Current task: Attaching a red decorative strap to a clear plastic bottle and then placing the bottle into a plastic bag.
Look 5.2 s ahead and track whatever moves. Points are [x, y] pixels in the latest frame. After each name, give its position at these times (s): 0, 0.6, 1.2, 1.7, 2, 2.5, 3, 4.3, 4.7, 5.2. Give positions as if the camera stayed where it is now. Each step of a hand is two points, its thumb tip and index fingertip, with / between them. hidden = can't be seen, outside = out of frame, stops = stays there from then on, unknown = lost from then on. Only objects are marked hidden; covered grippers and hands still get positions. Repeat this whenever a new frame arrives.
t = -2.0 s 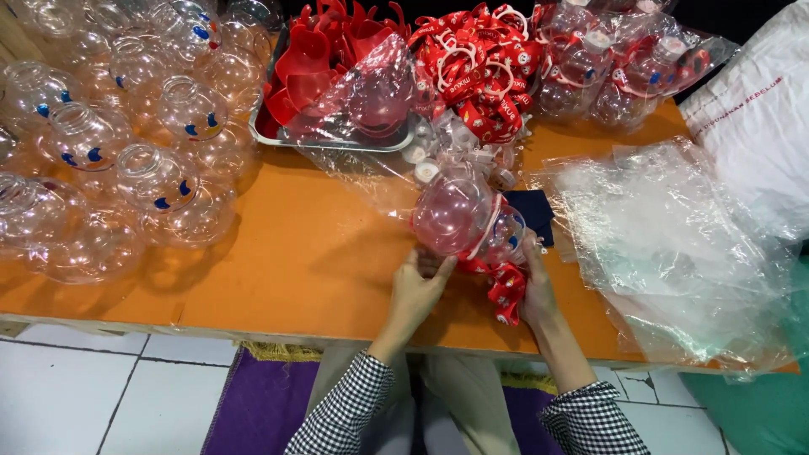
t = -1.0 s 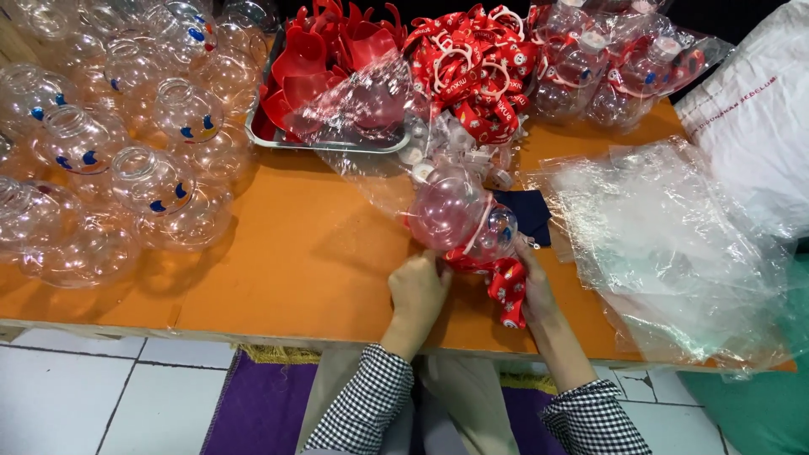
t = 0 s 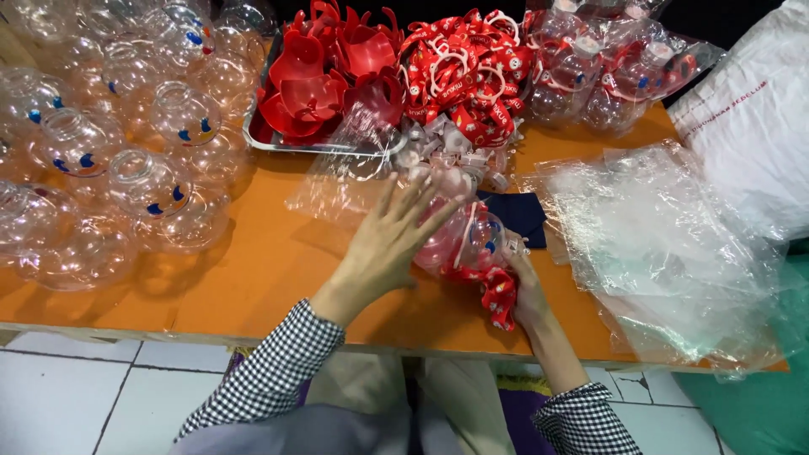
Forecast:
clear plastic bottle with red strap: [458, 240] [458, 242] [461, 238] [458, 247] [457, 249] [456, 246] [449, 247] [445, 251] [448, 248] [457, 239]
clear plastic bag: [367, 187] [359, 210] [368, 196] [357, 220] [358, 223] [357, 213] [354, 219] [361, 234] [363, 232] [386, 197]
left hand: [409, 294]/[462, 198] [421, 286]/[462, 211] [419, 298]/[459, 202] [417, 278]/[457, 216] [420, 282]/[459, 220] [427, 288]/[458, 209] [435, 289]/[462, 221] [444, 294]/[478, 234] [447, 302]/[502, 234] [456, 268]/[405, 241]
right hand: [504, 246]/[495, 238] [496, 254]/[490, 249] [505, 250]/[498, 245] [498, 254]/[490, 245] [495, 250]/[486, 244] [496, 256]/[490, 258] [492, 261]/[487, 255] [483, 274]/[481, 253] [492, 264]/[482, 245] [500, 260]/[492, 246]

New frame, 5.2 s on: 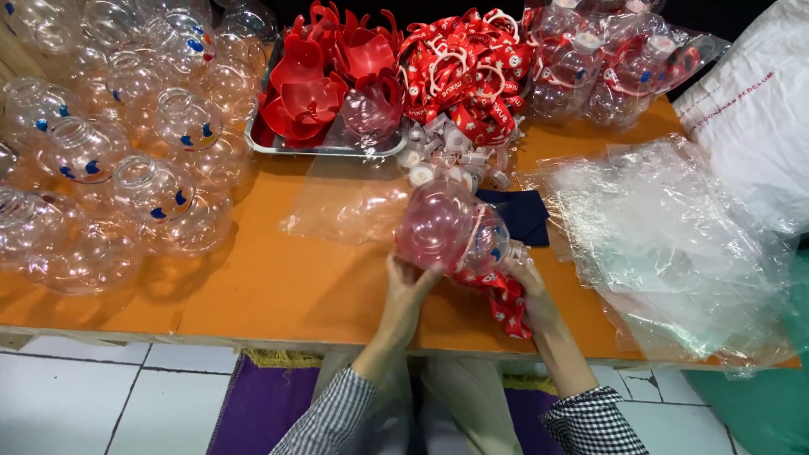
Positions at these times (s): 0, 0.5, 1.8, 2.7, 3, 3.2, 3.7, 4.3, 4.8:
clear plastic bottle with red strap: [458, 236] [449, 236] [454, 238] [448, 237] [448, 239] [443, 239] [446, 242] [441, 243] [457, 232]
clear plastic bag: [386, 196] [378, 200] [392, 221] [397, 219] [395, 220] [394, 221] [395, 226] [397, 221] [423, 210]
left hand: [455, 266]/[406, 239] [442, 239]/[408, 218] [470, 230]/[464, 194] [498, 245]/[492, 246] [498, 231]/[485, 213] [488, 236]/[480, 234] [491, 243]/[487, 244] [491, 251]/[487, 255] [425, 254]/[386, 243]
right hand: [501, 257]/[493, 243] [481, 260]/[478, 244] [483, 262]/[493, 247] [476, 274]/[484, 239] [478, 270]/[485, 237] [473, 276]/[483, 236] [466, 282]/[473, 246] [472, 278]/[473, 258] [491, 259]/[491, 252]

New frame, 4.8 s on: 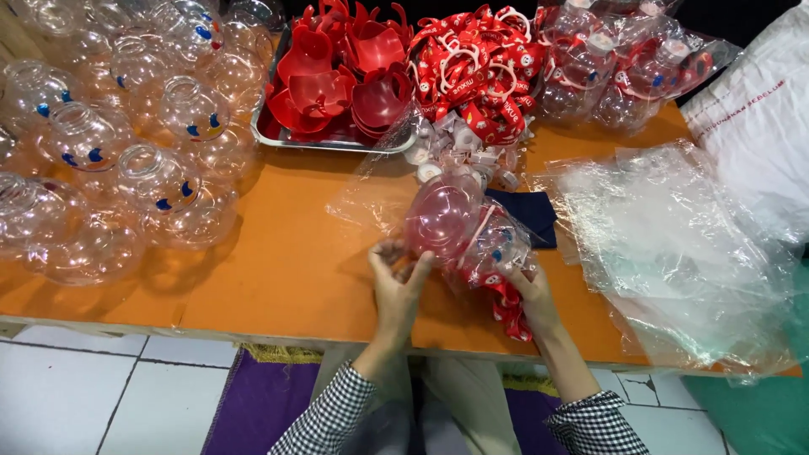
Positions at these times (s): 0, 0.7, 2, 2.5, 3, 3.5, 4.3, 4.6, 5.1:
clear plastic bottle with red strap: [468, 234] [465, 232] [453, 232] [456, 235] [453, 241] [445, 246] [458, 234] [457, 235] [451, 235]
clear plastic bag: [434, 210] [434, 209] [431, 217] [444, 222] [433, 231] [434, 238] [454, 232] stops
left hand: [436, 255]/[395, 242] [476, 244]/[432, 215] [477, 252]/[431, 222] [403, 238]/[308, 239] [498, 239]/[491, 230] [523, 263]/[519, 265] [435, 235]/[404, 211] [441, 243]/[399, 215] [437, 240]/[404, 220]
right hand: [501, 262]/[500, 255] [490, 269]/[491, 249] [476, 266]/[484, 263] [481, 267]/[490, 248] [481, 270]/[489, 248] [491, 278]/[492, 265] [485, 271]/[491, 251] [487, 270]/[496, 248] [477, 272]/[485, 250]

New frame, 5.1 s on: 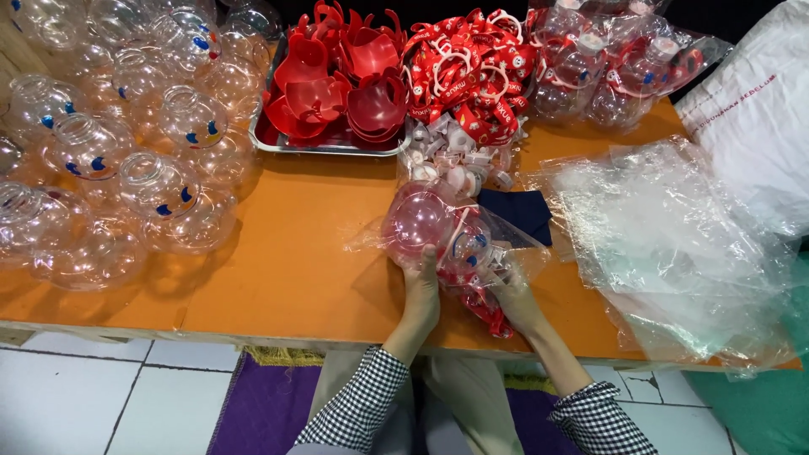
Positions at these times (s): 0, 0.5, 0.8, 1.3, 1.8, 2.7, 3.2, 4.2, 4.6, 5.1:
clear plastic bottle with red strap: [446, 235] [430, 238] [422, 236] [420, 235] [419, 235] [417, 242] [422, 234] [457, 223] [446, 232] [442, 235]
clear plastic bag: [447, 234] [439, 238] [432, 236] [429, 235] [429, 236] [427, 241] [432, 234] [462, 210] [448, 214] [446, 218]
left hand: [432, 241]/[400, 221] [397, 245]/[402, 228] [377, 249]/[400, 224] [372, 251]/[411, 230] [368, 254]/[408, 229] [359, 258]/[399, 231] [373, 247]/[414, 226] [425, 257]/[394, 161] [446, 270]/[429, 188] [444, 261]/[421, 173]
right hand: [474, 271]/[481, 249] [469, 289]/[468, 236] [484, 292]/[473, 229] [480, 231]/[490, 220] [490, 231]/[479, 219] [479, 273]/[477, 231] [486, 229]/[465, 215] [467, 217]/[460, 192] [444, 187]/[444, 162] [412, 201]/[426, 207]

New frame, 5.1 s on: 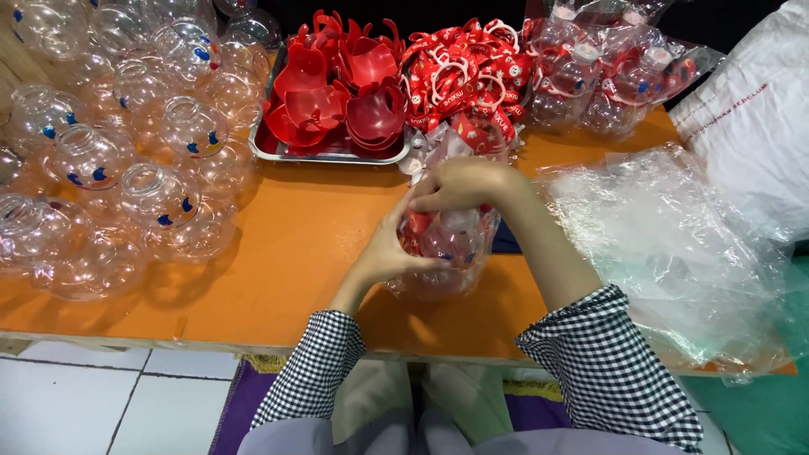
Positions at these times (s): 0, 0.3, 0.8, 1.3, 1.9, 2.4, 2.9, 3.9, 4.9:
left hand: [444, 271]/[422, 183] [443, 273]/[418, 175] [445, 262]/[433, 179] [446, 270]/[432, 178] [437, 268]/[427, 189] [444, 265]/[435, 197] [444, 264]/[436, 192] [405, 187]/[402, 173] [381, 188]/[394, 182]
right hand: [412, 212]/[426, 216] [429, 188]/[426, 182] [418, 194]/[418, 196] [429, 182]/[439, 186] [395, 185]/[426, 208] [396, 185]/[414, 213] [406, 178]/[441, 210] [519, 176]/[511, 168] [541, 194]/[539, 194]

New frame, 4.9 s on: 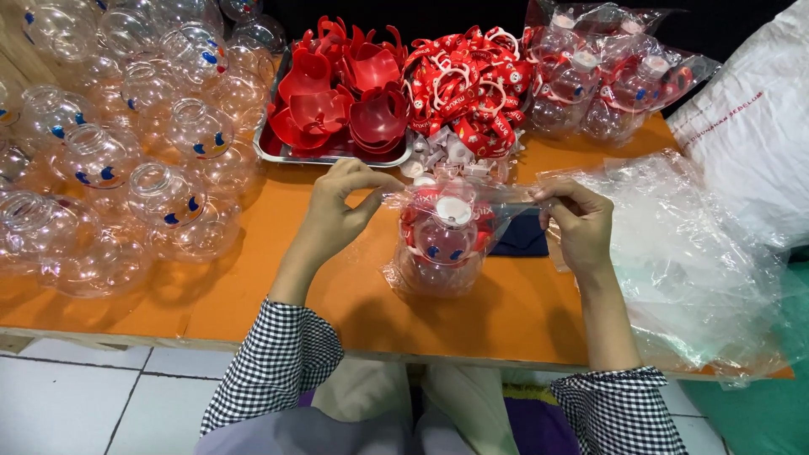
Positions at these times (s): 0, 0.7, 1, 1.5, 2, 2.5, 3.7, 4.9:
left hand: [383, 192]/[396, 186] [377, 197]/[387, 209] [397, 219]/[384, 214] [394, 207]/[382, 194] [404, 232]/[400, 176] [409, 190]/[399, 187] [423, 209]/[415, 188] [414, 199]/[411, 176]
right hand: [541, 199]/[539, 199] [537, 197]/[517, 205] [519, 201]/[518, 202] [514, 202]/[510, 187] [511, 205]/[509, 172] [496, 196]/[496, 186] [489, 198]/[487, 178] [531, 199]/[528, 192]

